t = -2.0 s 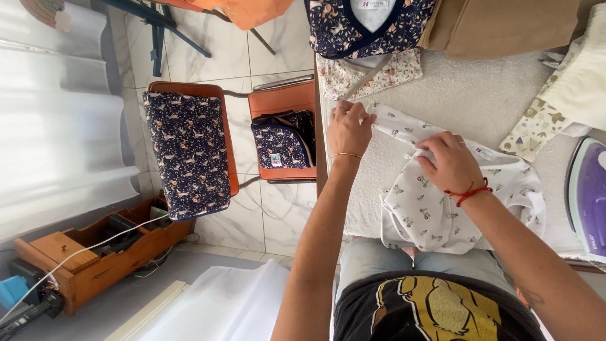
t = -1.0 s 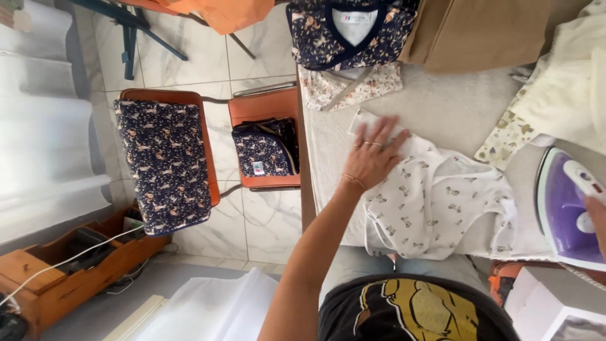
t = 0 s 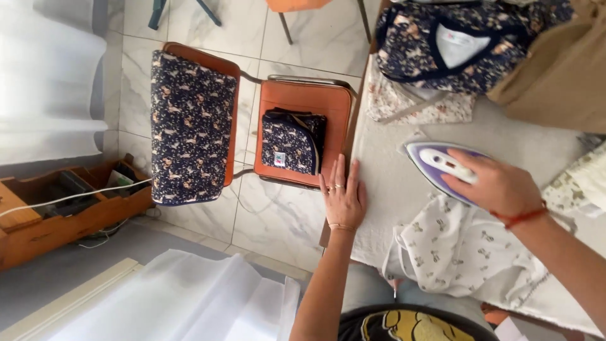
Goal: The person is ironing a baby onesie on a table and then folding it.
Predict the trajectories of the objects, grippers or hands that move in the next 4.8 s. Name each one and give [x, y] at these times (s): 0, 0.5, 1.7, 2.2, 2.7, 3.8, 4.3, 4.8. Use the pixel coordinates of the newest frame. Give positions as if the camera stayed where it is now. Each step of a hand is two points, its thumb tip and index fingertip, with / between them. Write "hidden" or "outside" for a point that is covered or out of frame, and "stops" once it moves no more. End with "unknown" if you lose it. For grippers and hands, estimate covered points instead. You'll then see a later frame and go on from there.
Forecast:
white printed baby onesie: [464, 242] [464, 242] [464, 242] [467, 237] [470, 248] [456, 239] [480, 252] [468, 248]
purple and white iron: [451, 170] [432, 162] hidden outside [605, 292] stops
left hand: [360, 182]/[355, 160] [354, 182]/[352, 161] [383, 202]/[389, 183] [456, 303]/[450, 271] [423, 178]/[410, 181] [418, 187]/[405, 176] [432, 286]/[436, 285] [414, 257]/[424, 258]

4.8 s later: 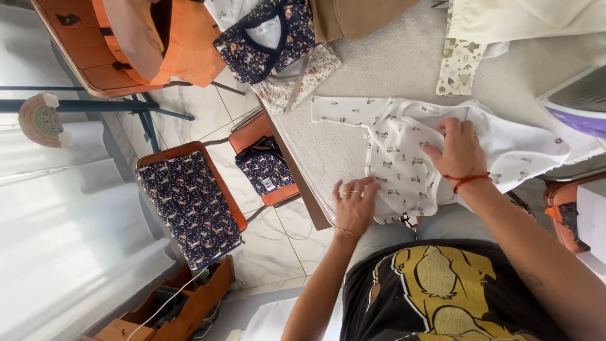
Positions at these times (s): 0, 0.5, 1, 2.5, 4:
white printed baby onesie: [426, 156] [426, 155] [434, 151] [453, 150] [440, 156]
left hand: [373, 194]/[380, 190] [349, 192]/[356, 192] [445, 150]/[448, 146] [466, 142]/[461, 127] [365, 201]/[390, 185]
right hand: [427, 149]/[443, 130] [448, 158]/[450, 154] [470, 146]/[470, 143] [549, 179]/[515, 159] [559, 171]/[573, 190]

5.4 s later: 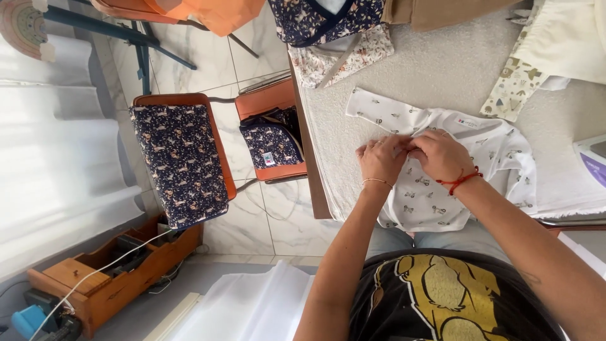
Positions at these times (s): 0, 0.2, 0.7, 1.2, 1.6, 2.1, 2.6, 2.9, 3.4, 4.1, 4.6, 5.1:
white printed baby onesie: [437, 170] [436, 171] [438, 170] [439, 169] [442, 168] [450, 187] [435, 221] [401, 128] [405, 120] [405, 119] [407, 115] [410, 113]
left hand: [404, 152]/[402, 143] [397, 151]/[392, 139] [396, 153]/[390, 144] [384, 171]/[380, 171] [306, 147]/[308, 133] [386, 142]/[377, 141] [314, 216]/[294, 225] [326, 127]/[340, 118] [378, 151]/[377, 143] [374, 175]/[378, 179] [402, 202]/[401, 194] [403, 186]/[395, 185]
right hand: [412, 154]/[415, 150] [410, 152]/[411, 147] [410, 143]/[413, 142] [407, 148]/[410, 142] [528, 154]/[527, 138] [535, 187]/[553, 192] outside/[598, 127] [502, 96]/[506, 79] [420, 187]/[418, 186] [430, 182]/[423, 180] [412, 203]/[416, 199] [423, 180]/[427, 179]

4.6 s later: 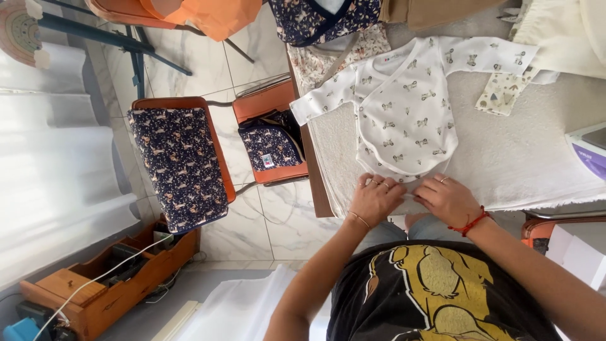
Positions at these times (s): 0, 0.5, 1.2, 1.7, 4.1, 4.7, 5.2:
white printed baby onesie: [405, 112] [408, 110] [406, 109] [406, 120] [412, 187] [398, 130] [397, 132]
left hand: [403, 196]/[401, 189] [403, 181]/[395, 181] [400, 177]/[396, 176] [390, 165]/[386, 159] [249, 169]/[243, 167] [385, 104]/[373, 92] [412, 144]/[412, 128]
right hand: [413, 197]/[416, 194] [422, 176]/[426, 174] [426, 180]/[427, 171] [434, 168]/[443, 164] [585, 115]/[592, 116] [413, 122]/[416, 112] [437, 165]/[436, 160]

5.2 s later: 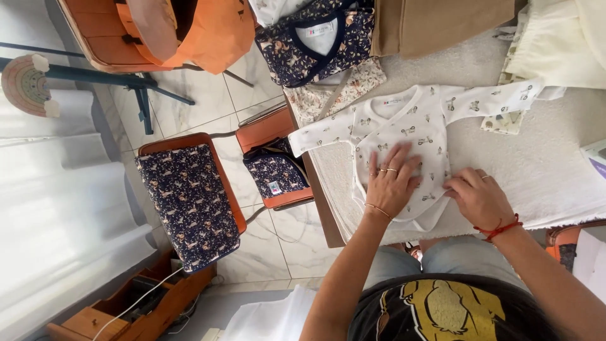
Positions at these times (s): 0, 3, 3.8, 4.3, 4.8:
white printed baby onesie: [402, 156] outside stops
left hand: [420, 175]/[418, 159] [433, 217]/[428, 215] [459, 263]/[456, 263] [435, 254]/[434, 255] [421, 244]/[421, 245]
right hand: [448, 190]/[447, 184] outside outside [574, 314]/[570, 299] [580, 263]/[563, 251]

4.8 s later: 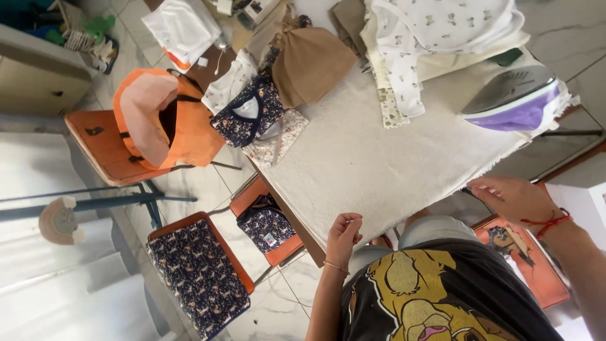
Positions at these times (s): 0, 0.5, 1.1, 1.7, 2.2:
left hand: [358, 219]/[360, 221] [326, 205]/[328, 211] [335, 217]/[338, 221] [351, 225]/[353, 228] [378, 254]/[377, 256]
right hand: [473, 189]/[468, 188] [457, 170]/[454, 170] [452, 180]/[447, 179] [481, 220]/[468, 211] [463, 273]/[459, 266]

